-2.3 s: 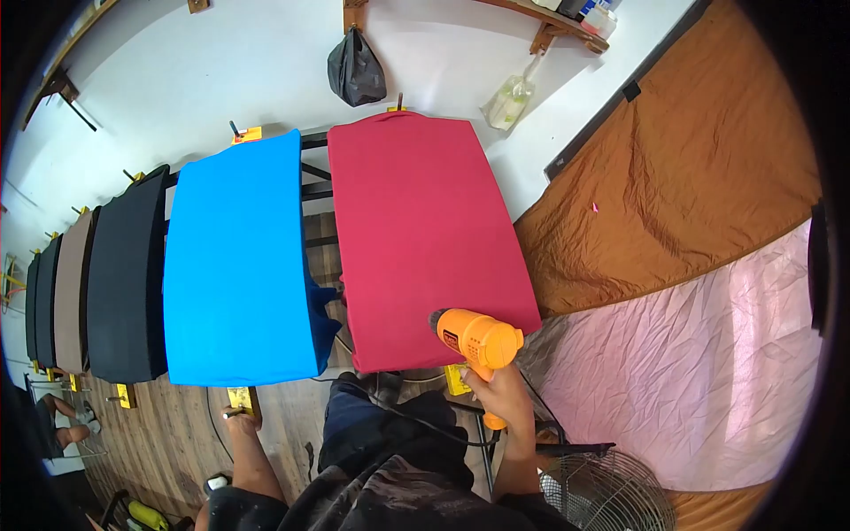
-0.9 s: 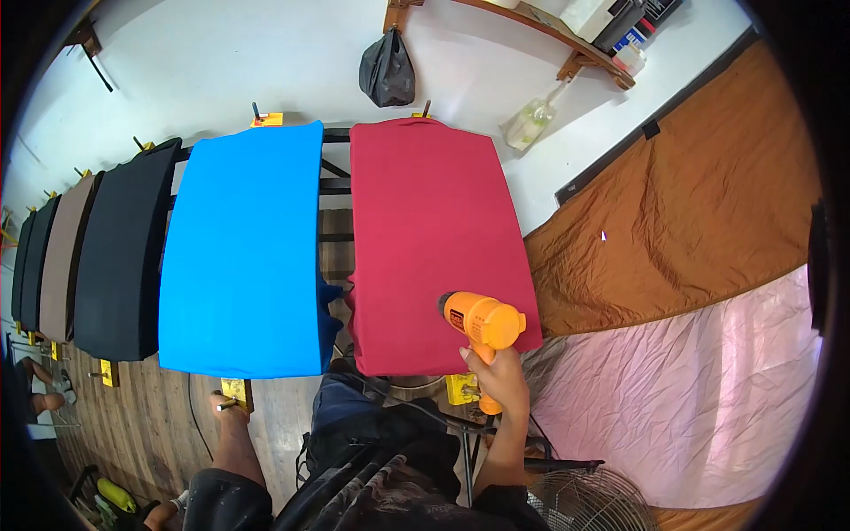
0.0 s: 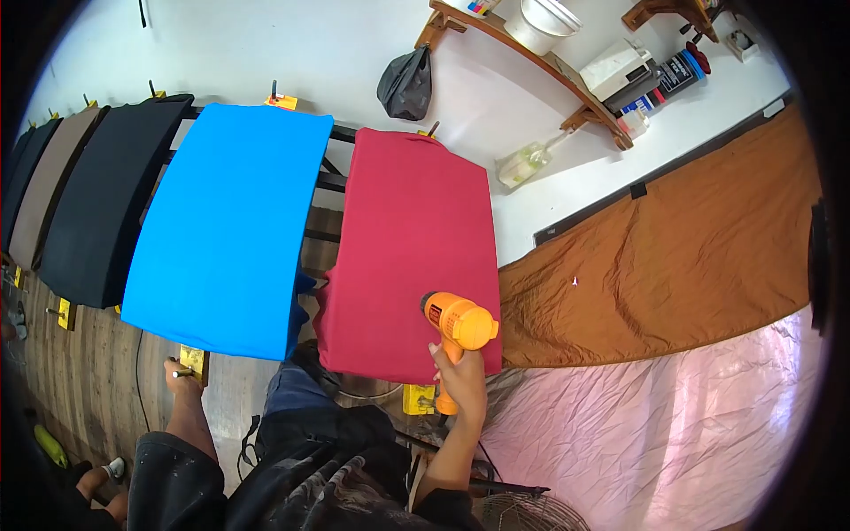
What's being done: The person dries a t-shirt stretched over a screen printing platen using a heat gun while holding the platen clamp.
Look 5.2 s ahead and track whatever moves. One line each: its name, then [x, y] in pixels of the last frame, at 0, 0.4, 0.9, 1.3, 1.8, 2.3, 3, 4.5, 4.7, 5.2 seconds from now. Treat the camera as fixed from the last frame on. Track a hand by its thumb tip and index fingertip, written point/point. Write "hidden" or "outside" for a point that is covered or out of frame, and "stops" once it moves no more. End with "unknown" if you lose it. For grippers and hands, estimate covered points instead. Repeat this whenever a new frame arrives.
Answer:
orange heat gun: [458, 325] [455, 332] [456, 338] [454, 356] [455, 375] [449, 391] [440, 394] [441, 348] [442, 346] [445, 333]
right hand: [433, 348]/[440, 347] [432, 353]/[437, 352] [433, 362]/[439, 359] [433, 379]/[439, 376] [434, 399]/[440, 392] [425, 413]/[436, 400] [419, 419]/[429, 404] [418, 372]/[426, 369] [418, 368]/[427, 365] [422, 357]/[430, 351]

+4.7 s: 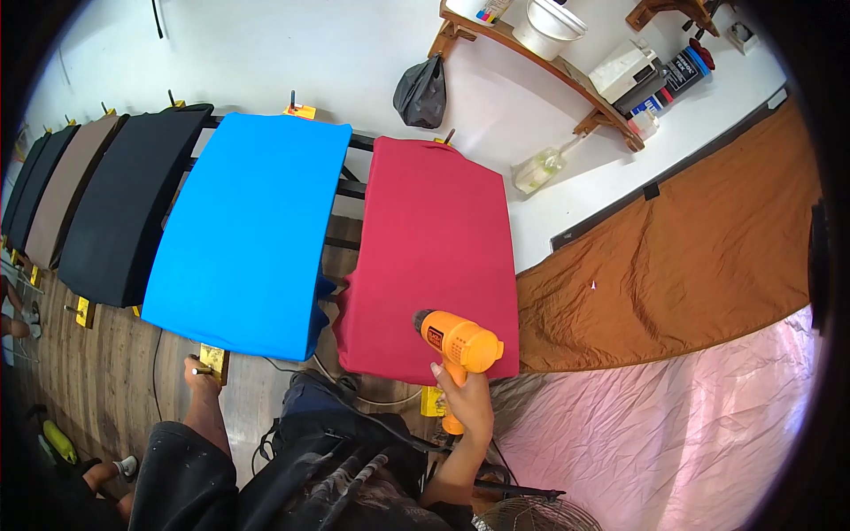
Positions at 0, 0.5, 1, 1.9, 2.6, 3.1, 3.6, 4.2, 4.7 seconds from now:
orange heat gun: [460, 345] [462, 333] [462, 329] [461, 337] [461, 349] [459, 369] [460, 378] [455, 394] [448, 394]
right hand: [436, 366]/[444, 364] [440, 356]/[448, 350] [441, 352]/[449, 347] [438, 360]/[447, 353] [438, 376]/[448, 367] [440, 395]/[449, 378] [439, 403]/[448, 386] [437, 419]/[445, 403] [429, 424]/[437, 409]

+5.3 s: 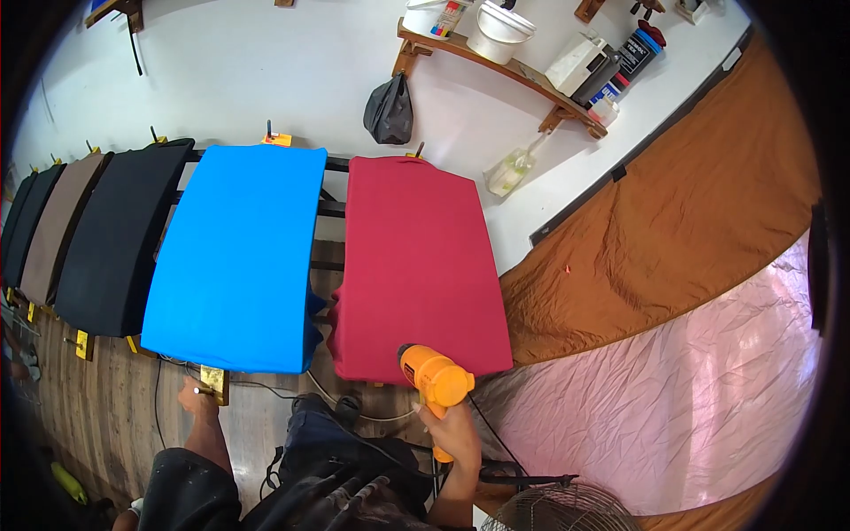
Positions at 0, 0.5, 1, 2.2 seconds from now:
orange heat gun: [437, 377] [436, 367] [438, 355] [436, 339]
right hand: [417, 405]/[428, 389] [415, 393]/[426, 380] [416, 379]/[426, 371] [416, 363]/[426, 357]

